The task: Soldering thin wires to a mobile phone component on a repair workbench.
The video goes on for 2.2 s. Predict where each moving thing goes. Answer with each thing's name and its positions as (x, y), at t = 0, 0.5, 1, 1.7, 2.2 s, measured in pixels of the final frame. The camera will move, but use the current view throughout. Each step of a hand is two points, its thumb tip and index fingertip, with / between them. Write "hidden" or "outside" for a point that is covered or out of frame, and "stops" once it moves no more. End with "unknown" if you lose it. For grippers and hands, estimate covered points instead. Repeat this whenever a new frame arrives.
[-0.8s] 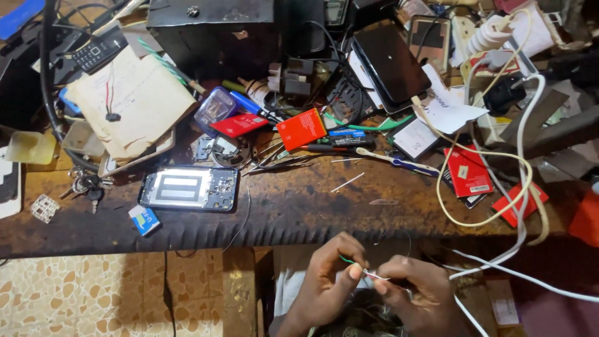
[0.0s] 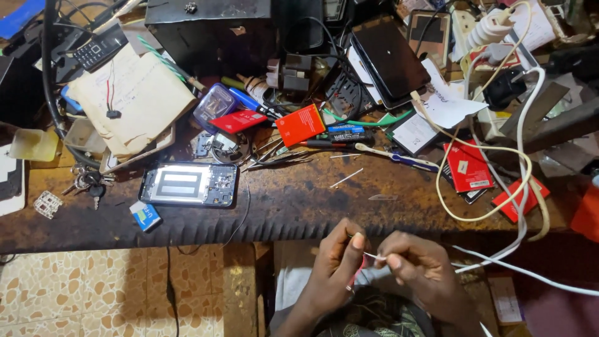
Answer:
white cable with thin colored wire ends: (373, 256) (373, 251) (375, 257) (361, 270) (361, 278)
left hand: (359, 237)/(363, 253) (366, 251)/(368, 250) (366, 251)/(367, 258) (361, 261)/(350, 277) (357, 266)/(349, 288)
right hand: (389, 257)/(380, 268) (391, 249)/(386, 255) (380, 259)/(373, 266) (364, 265)/(375, 279) (366, 275)/(369, 295)

